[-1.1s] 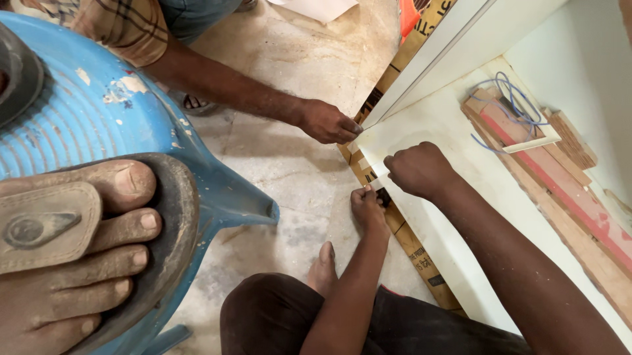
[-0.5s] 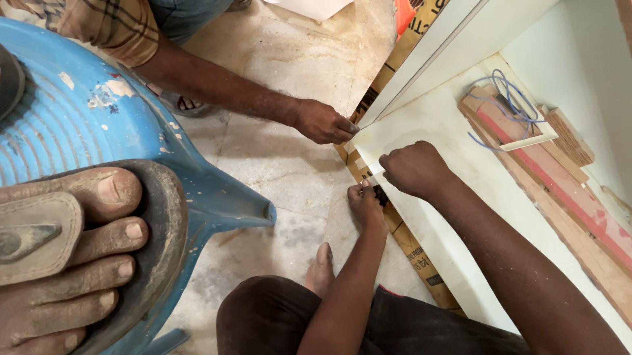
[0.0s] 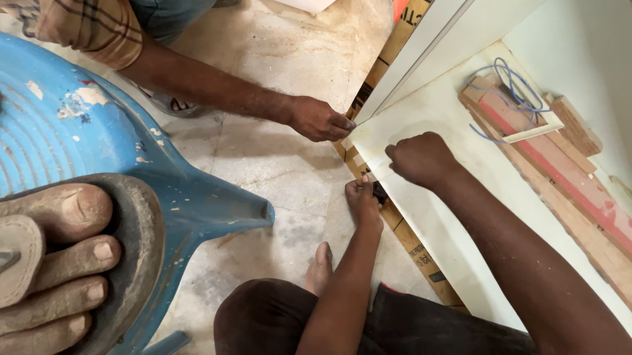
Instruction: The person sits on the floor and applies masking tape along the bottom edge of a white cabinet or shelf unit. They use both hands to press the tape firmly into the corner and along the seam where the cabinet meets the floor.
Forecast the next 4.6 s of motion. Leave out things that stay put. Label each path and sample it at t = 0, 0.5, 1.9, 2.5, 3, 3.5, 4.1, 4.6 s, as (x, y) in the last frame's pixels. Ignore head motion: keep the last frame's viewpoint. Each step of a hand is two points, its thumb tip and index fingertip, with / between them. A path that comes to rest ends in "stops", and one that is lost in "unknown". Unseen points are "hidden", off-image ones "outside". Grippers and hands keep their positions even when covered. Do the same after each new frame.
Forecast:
cream masking tape roll: (389, 170) (398, 166) (437, 166) (407, 153) (400, 167) (392, 168) (389, 173) (387, 174)
left hand: (366, 176)/(365, 184) (381, 170)/(355, 173) (385, 157)/(346, 162) (360, 171)/(348, 164) (360, 173)/(358, 170) (376, 167)/(376, 170) (368, 178)/(369, 183) (367, 178)/(368, 181)

